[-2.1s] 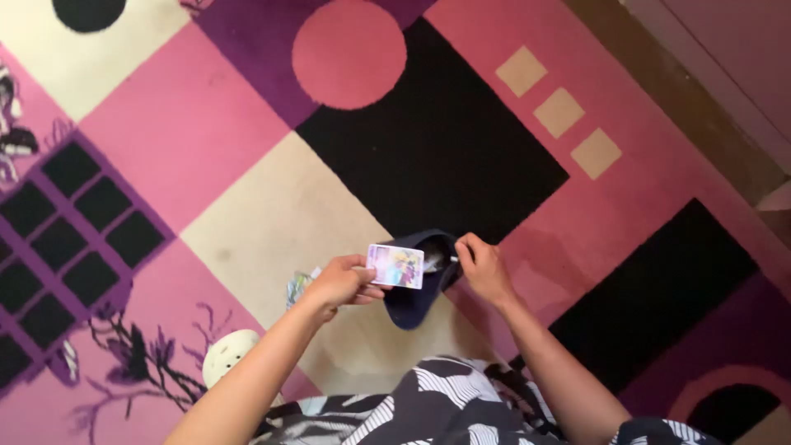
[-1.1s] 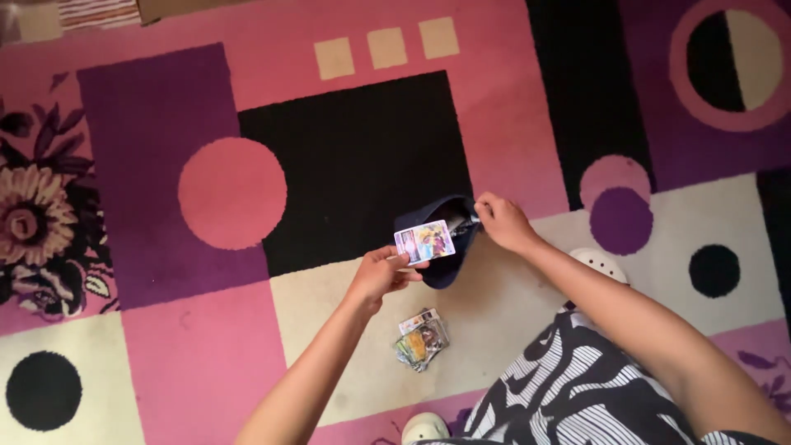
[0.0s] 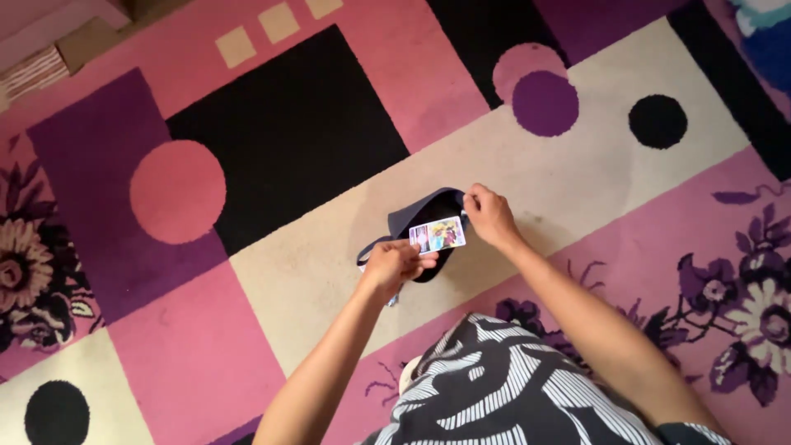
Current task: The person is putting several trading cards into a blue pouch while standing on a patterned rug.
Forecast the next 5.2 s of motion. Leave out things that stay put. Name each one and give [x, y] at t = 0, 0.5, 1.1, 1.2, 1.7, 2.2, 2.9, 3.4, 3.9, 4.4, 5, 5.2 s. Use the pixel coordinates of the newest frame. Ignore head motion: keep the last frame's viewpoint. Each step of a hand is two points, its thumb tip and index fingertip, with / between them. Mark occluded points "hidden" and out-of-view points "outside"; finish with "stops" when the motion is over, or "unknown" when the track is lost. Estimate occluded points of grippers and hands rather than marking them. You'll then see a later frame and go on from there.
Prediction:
navy blue pouch: [426, 220] [441, 250] [469, 232] [472, 236] [479, 253] [478, 247] [481, 243] stops
purple and white trading card: [438, 235] [439, 238] [485, 252] [483, 253] [479, 243] hidden hidden hidden hidden hidden hidden hidden
silver and yellow trading card: [390, 275] [390, 275] [390, 275] [390, 275] [390, 275] [390, 275] [383, 273] [381, 268] [381, 264] [391, 221] [405, 222] [407, 222]
left hand: [414, 245]/[425, 245] [419, 248]/[415, 232] [464, 252]/[470, 259] [465, 251]/[470, 263] [457, 245]/[467, 254] [419, 250]/[427, 245] [373, 293]/[362, 273] [373, 290]/[357, 268] [372, 286]/[358, 266] [387, 252]/[386, 244] [404, 252]/[398, 242] [404, 252]/[400, 244]
right hand: [467, 195]/[469, 198] [472, 231]/[467, 218] [519, 244]/[509, 219] [519, 249]/[509, 224] [519, 248]/[510, 224] [521, 245]/[513, 219] [521, 240]/[514, 215] stops

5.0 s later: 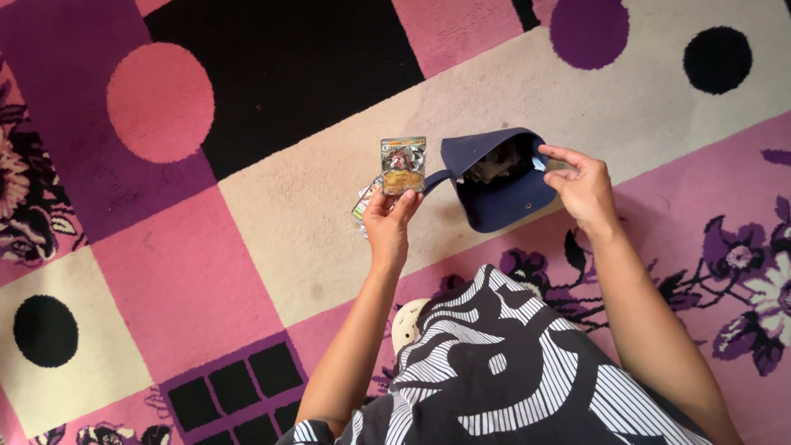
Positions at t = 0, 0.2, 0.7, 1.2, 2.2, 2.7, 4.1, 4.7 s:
silver and yellow trading card: [403, 166] [405, 166] [410, 165] [432, 169] hidden hidden hidden hidden
green trading card: [365, 206] [365, 206] [365, 206] [365, 206] [365, 206] [375, 201] [405, 171] [405, 168]
left hand: [409, 193]/[403, 181] [410, 193]/[405, 183] [414, 193]/[412, 183] [427, 194]/[427, 185] [473, 181]/[471, 173] [381, 211]/[360, 189] [414, 188]/[407, 170] [412, 186]/[405, 170]

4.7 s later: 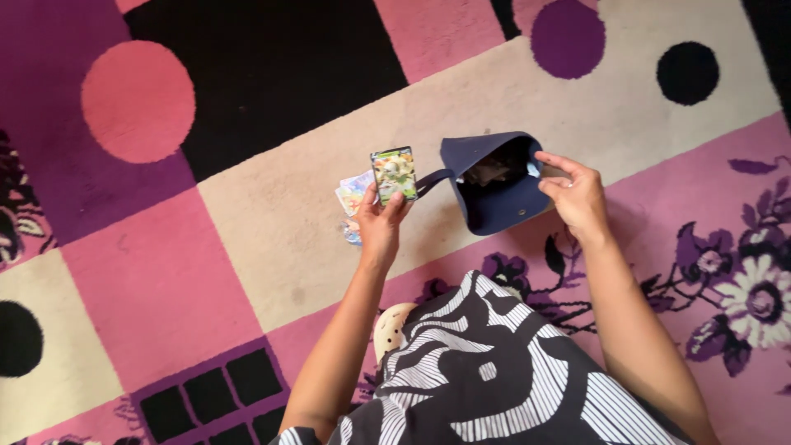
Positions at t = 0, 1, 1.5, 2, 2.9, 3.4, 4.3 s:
green trading card: [394, 176] [392, 173] [407, 171] [422, 169] [494, 172] hidden hidden
pastel rainbow trading card: [355, 193] [355, 193] [355, 193] [355, 193] [355, 193] [355, 193] [377, 199]
left hand: [398, 193]/[390, 177] [393, 189]/[381, 171] [412, 194]/[391, 169] [418, 193]/[394, 168] [477, 176]/[466, 176] [380, 197]/[371, 186] [365, 197]/[360, 197]

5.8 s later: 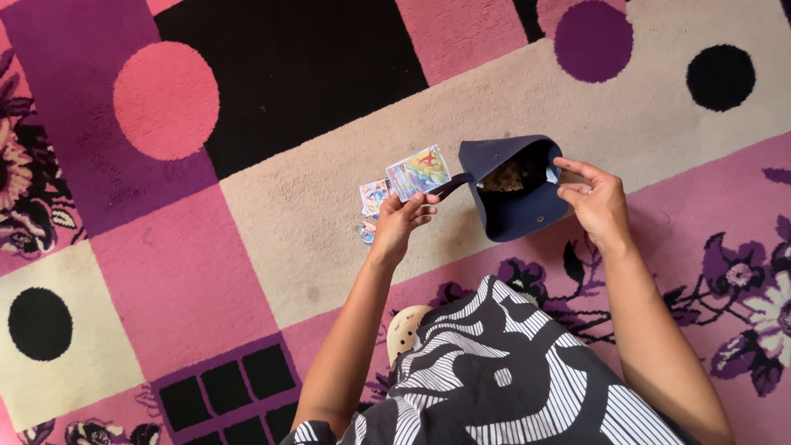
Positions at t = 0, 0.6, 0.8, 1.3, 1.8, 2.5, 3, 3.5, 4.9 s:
pastel rainbow trading card: [418, 173] [466, 179] [514, 195] [506, 187] hidden hidden hidden hidden hidden
white, blue and orange trading card with dark stripe: [376, 195] [376, 195] [376, 195] [376, 195] [376, 195] [384, 200] [396, 183] [443, 176] [520, 196]
left hand: [419, 194]/[424, 192] [455, 200]/[463, 207] [496, 213]/[506, 220] [492, 192]/[507, 203] [406, 196]/[397, 185] [377, 210]/[363, 187] [389, 178]/[392, 175] [447, 195]/[442, 167] [484, 203]/[479, 180]

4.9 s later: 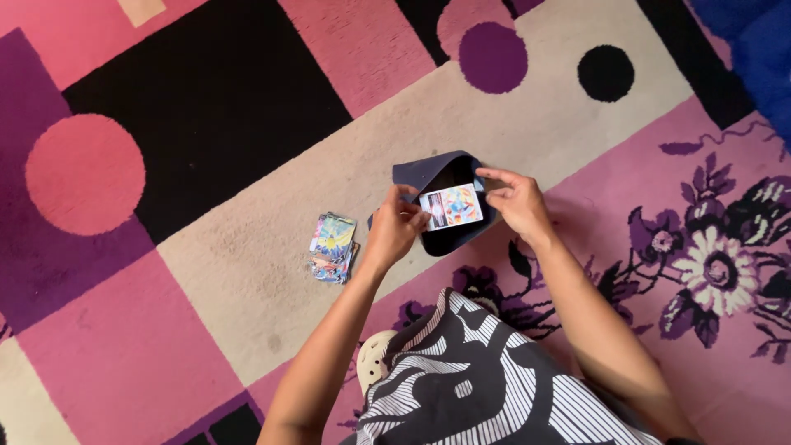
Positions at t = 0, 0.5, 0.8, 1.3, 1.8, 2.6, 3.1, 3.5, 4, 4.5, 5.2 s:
white, blue and orange trading card with dark stripe: [451, 206] [446, 200] [439, 195] hidden hidden hidden hidden hidden hidden hidden hidden
blue, yellow and teal trading card: [332, 235] [332, 235] [332, 235] [336, 232] [340, 229] [333, 220] [348, 223] [367, 210] [376, 198] [393, 197] [392, 203]
left hand: [425, 215]/[417, 194] [425, 200]/[402, 180] [416, 200]/[402, 191] [354, 218]/[339, 207] [350, 248]/[324, 226] [331, 230]/[313, 219] [346, 231]/[335, 207] [357, 221]/[341, 198] [369, 217]/[362, 199] [376, 219]/[373, 196] [364, 207]/[371, 200]

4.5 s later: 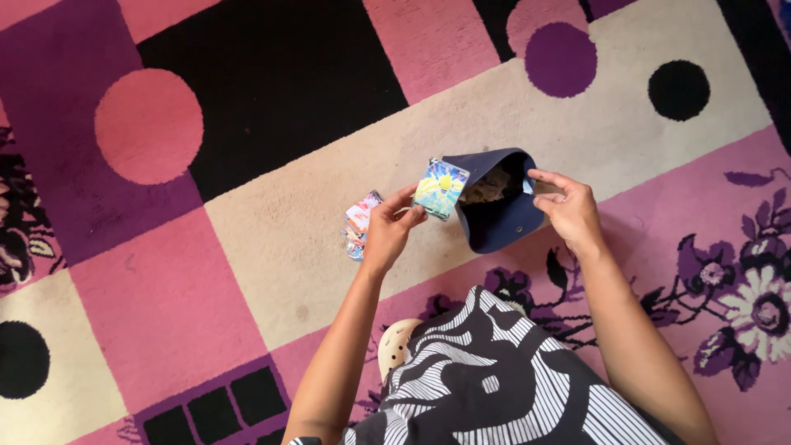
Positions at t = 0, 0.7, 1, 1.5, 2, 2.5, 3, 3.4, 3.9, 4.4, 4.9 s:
blue, yellow and teal trading card: [441, 188] [441, 193] [463, 203] [505, 213] [495, 191] hidden hidden hidden hidden hidden hidden
white and pink trading card: [363, 210] [363, 210] [363, 210] [363, 210] [363, 210] [363, 210] [365, 217] [387, 203] [378, 188] [414, 182] [421, 185]
left hand: [420, 208]/[419, 185] [410, 194]/[418, 188] [430, 198]/[441, 195] [474, 218]/[478, 205] [475, 209]/[470, 194] [378, 229]/[347, 199] [373, 229]/[350, 206] [382, 216]/[366, 203] [366, 190]/[369, 181] [406, 196]/[402, 181] [413, 203]/[404, 179]

